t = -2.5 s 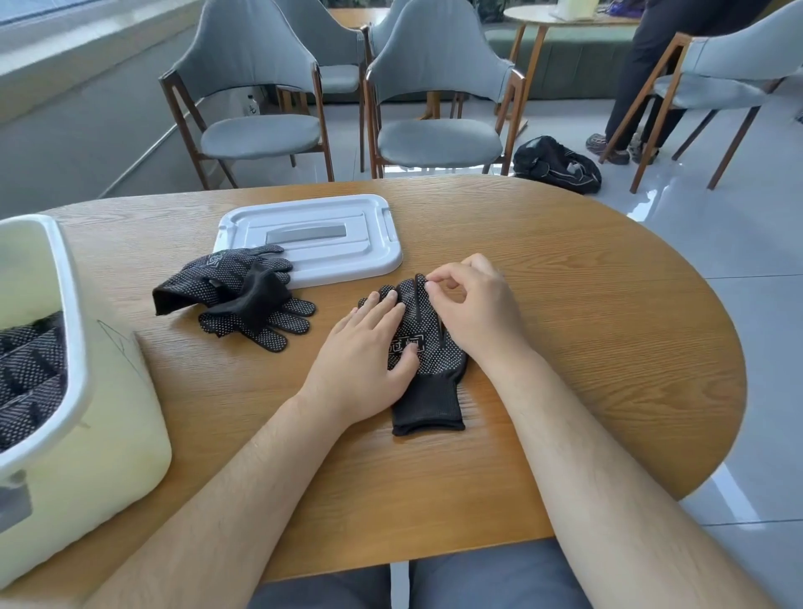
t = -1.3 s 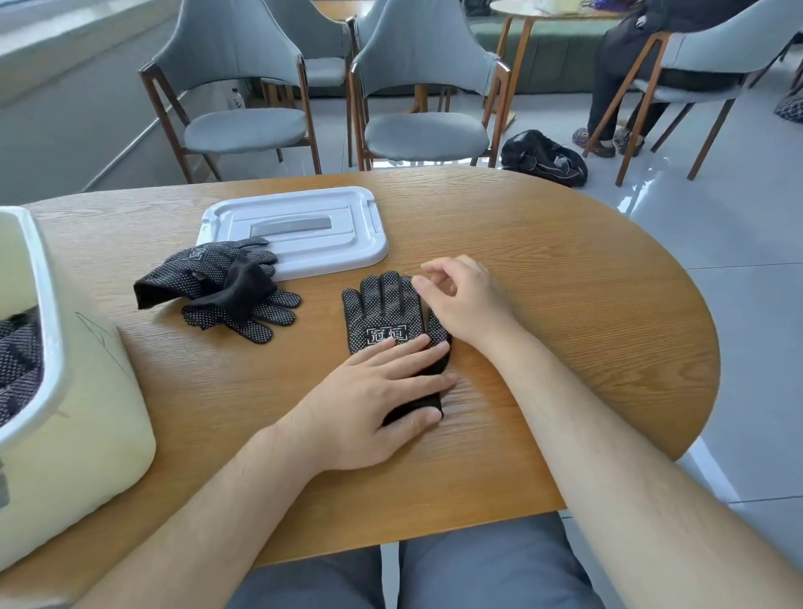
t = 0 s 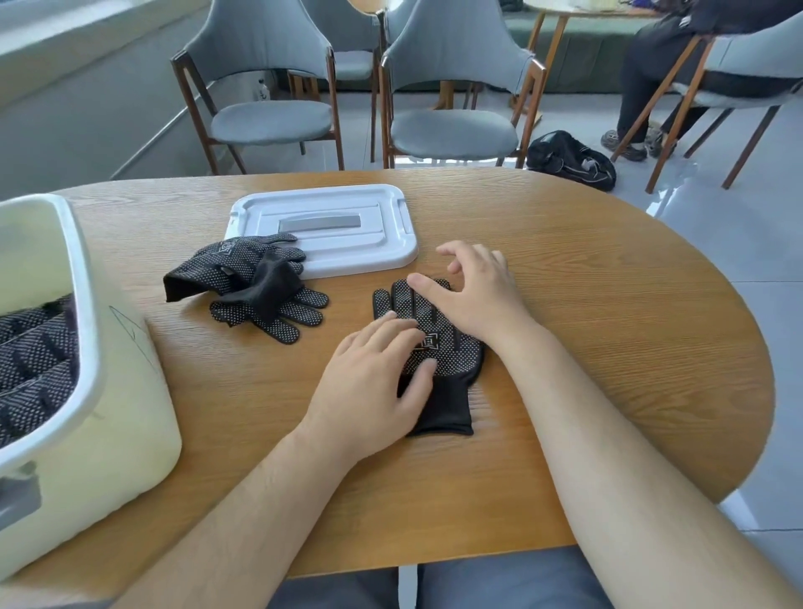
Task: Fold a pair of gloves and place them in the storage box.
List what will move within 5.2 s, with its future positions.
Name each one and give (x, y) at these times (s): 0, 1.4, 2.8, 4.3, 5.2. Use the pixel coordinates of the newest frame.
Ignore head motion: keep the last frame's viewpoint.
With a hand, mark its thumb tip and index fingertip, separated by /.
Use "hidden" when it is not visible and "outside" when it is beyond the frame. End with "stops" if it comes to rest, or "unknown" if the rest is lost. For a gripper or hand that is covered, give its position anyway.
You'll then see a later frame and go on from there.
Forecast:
stacked pair of black dotted gloves: (437, 352) (417, 343) (422, 366) (429, 380) (437, 349)
left hand: (429, 364)/(422, 340) (421, 419)/(414, 402) (422, 411)/(419, 378) (427, 405)/(420, 374) (449, 376)/(433, 338)
right hand: (414, 274)/(435, 252) (451, 422)/(442, 387) (454, 398)/(449, 384) (469, 413)/(462, 378) (467, 326)/(463, 350)

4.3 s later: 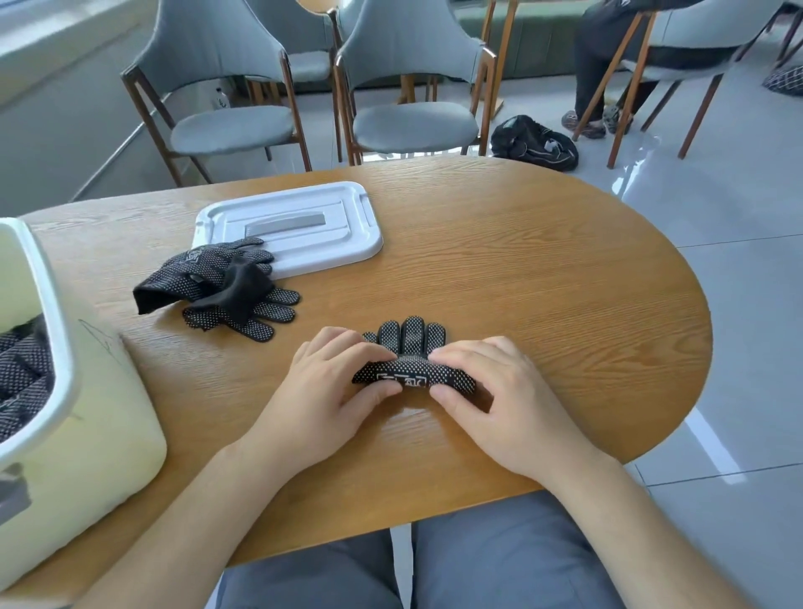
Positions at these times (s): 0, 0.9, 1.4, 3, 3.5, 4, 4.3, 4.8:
stacked pair of black dotted gloves: (408, 365) (414, 337) (413, 317) outside outside (2, 449) stops
left hand: (398, 384)/(390, 356) (417, 355)/(401, 322) (385, 314)/(351, 306) outside outside outside (110, 225)/(125, 235) (201, 277)/(170, 257)
right hand: (437, 387)/(430, 356) (430, 306)/(430, 330) (437, 300)/(431, 310) outside (12, 476)/(32, 426) outside (149, 234)/(138, 233) (211, 274)/(238, 249)

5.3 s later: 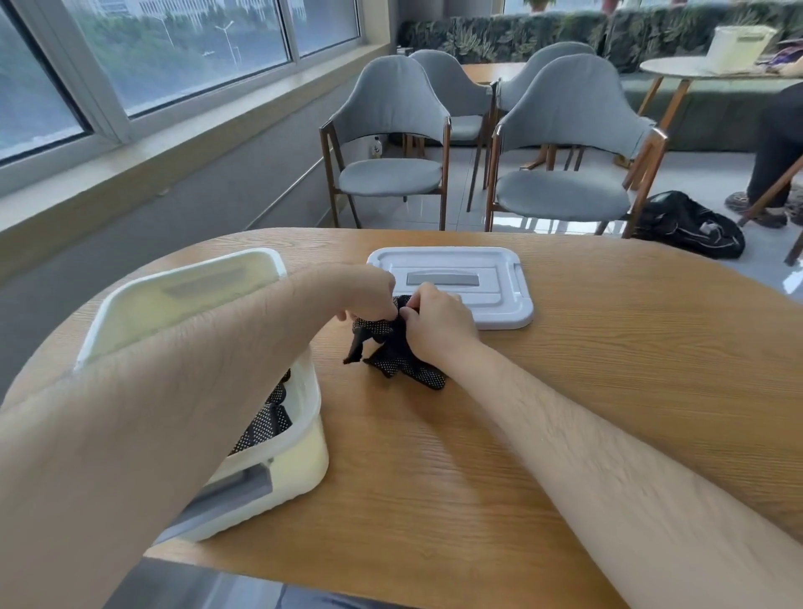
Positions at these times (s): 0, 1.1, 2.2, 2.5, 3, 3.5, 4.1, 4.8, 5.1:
black dotted glove: (371, 329) (543, 411) (530, 375) (524, 293) (523, 444) (602, 461) stops
black dotted glove: (406, 357) (581, 374) (602, 396) (602, 396) (602, 396) (602, 396) (639, 389) (711, 412) (674, 398)
left hand: (387, 305)/(376, 304) (550, 362)/(519, 357) (493, 303)/(495, 305) (481, 258)/(479, 259) (457, 479)/(468, 468) (559, 407)/(558, 404) (602, 413)/(604, 399) (653, 330)/(644, 278) (619, 292)/(609, 289)
right hand: (407, 305)/(412, 309) (615, 384)/(609, 368) (520, 320)/(519, 319) (525, 270)/(526, 267) (528, 471)/(516, 460) (611, 392)/(646, 394) (618, 408)/(638, 392) (661, 325)/(675, 276) (637, 305)/(651, 255)

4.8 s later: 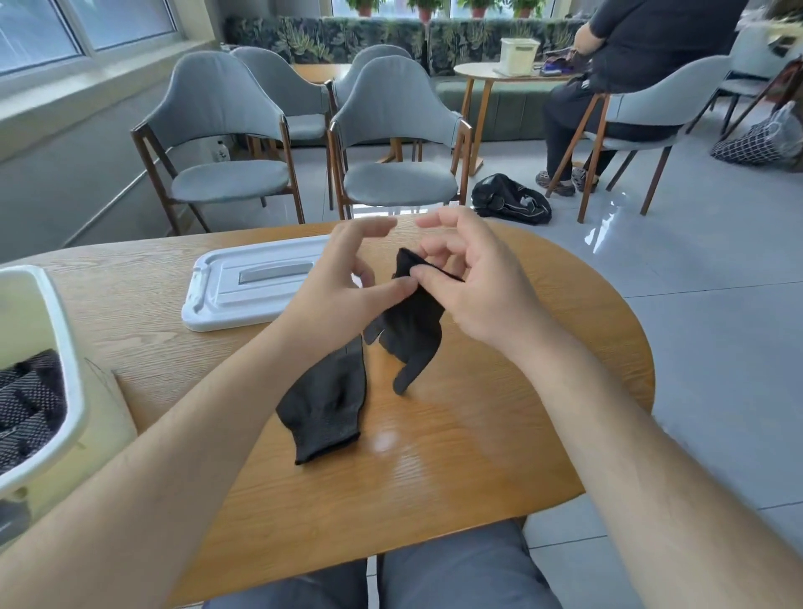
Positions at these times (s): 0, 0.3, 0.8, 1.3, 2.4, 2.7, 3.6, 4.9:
black dotted glove: (326, 396) (326, 396) (326, 396) (326, 396) (290, 409) (268, 326) (283, 319) hidden
black dotted glove: (410, 320) (371, 313) (309, 338) (279, 280) (285, 376) (291, 326) (306, 319) (344, 369)
left hand: (411, 275)/(400, 233) (368, 246)/(361, 244) (295, 253)/(293, 260) (292, 301)/(288, 296) (300, 397)/(295, 390) (288, 282)/(257, 285) (300, 260)/(298, 250) (356, 430)/(362, 418)
right hand: (417, 270)/(416, 227) (390, 255)/(393, 213) (347, 262)/(344, 259) (332, 301)/(326, 288) (344, 404)/(330, 374) (330, 284)/(350, 269) (350, 265)/(354, 238) (396, 357)/(391, 360)

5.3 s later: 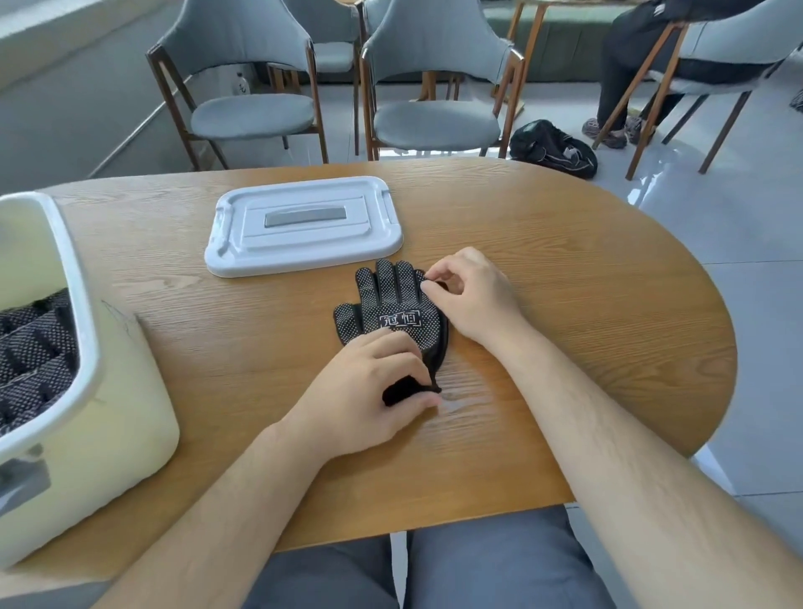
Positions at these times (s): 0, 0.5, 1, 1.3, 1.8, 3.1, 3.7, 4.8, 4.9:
left hand: (442, 393)/(424, 383) (430, 385)/(413, 385) (450, 384)/(441, 378) (448, 383)/(439, 377) (446, 385)/(441, 386) (449, 391)/(442, 385) (449, 394)/(445, 388) (400, 376)/(420, 344) (400, 373)/(420, 342)
right hand: (421, 283)/(424, 281) (439, 285)/(441, 273) (412, 270)/(415, 269) (420, 263)/(425, 268) (390, 279)/(394, 277) (358, 288)/(359, 280) (364, 306)/(365, 309) (423, 247)/(427, 244) (416, 268)/(425, 254)

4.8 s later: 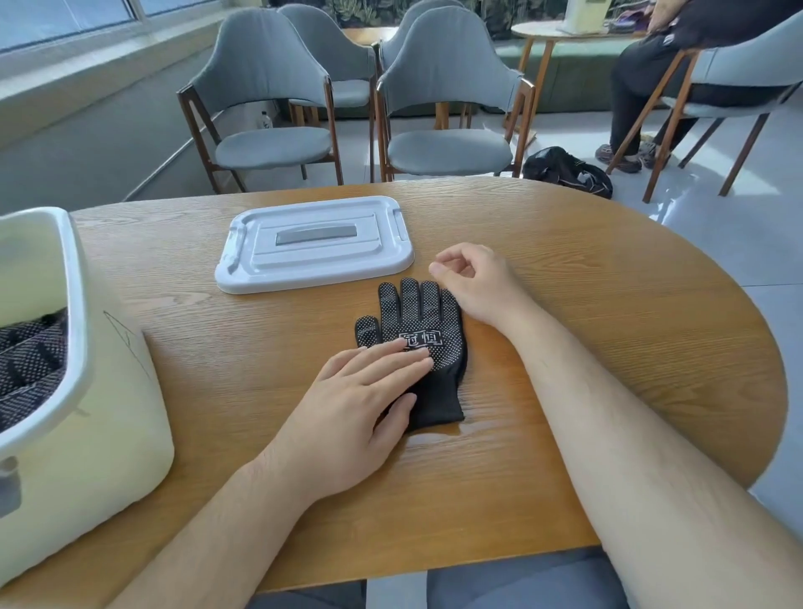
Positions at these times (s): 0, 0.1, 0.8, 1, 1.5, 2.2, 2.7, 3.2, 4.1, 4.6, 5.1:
black dotted glove: (422, 343) (421, 343) (421, 344) (421, 345) (420, 344) (420, 350) (422, 356) (423, 361) (426, 361) (424, 378) (425, 382)
left hand: (408, 396)/(430, 363) (408, 393)/(430, 361) (428, 413)/(453, 375) (440, 420)/(449, 360) (437, 415)/(436, 349) (417, 402)/(402, 387) (417, 409)/(408, 398) (409, 407)/(408, 399) (411, 403)/(409, 369) (403, 371)/(407, 354) (411, 404)/(409, 375)
right hand: (434, 263)/(437, 261) (426, 284)/(436, 270) (453, 290)/(461, 283) (451, 292)/(463, 285) (445, 341)/(465, 286) (436, 421)/(426, 377) (443, 403)/(441, 391) (452, 408)/(442, 395) (461, 390)/(443, 366) (455, 371)/(443, 360) (457, 397)/(444, 361)

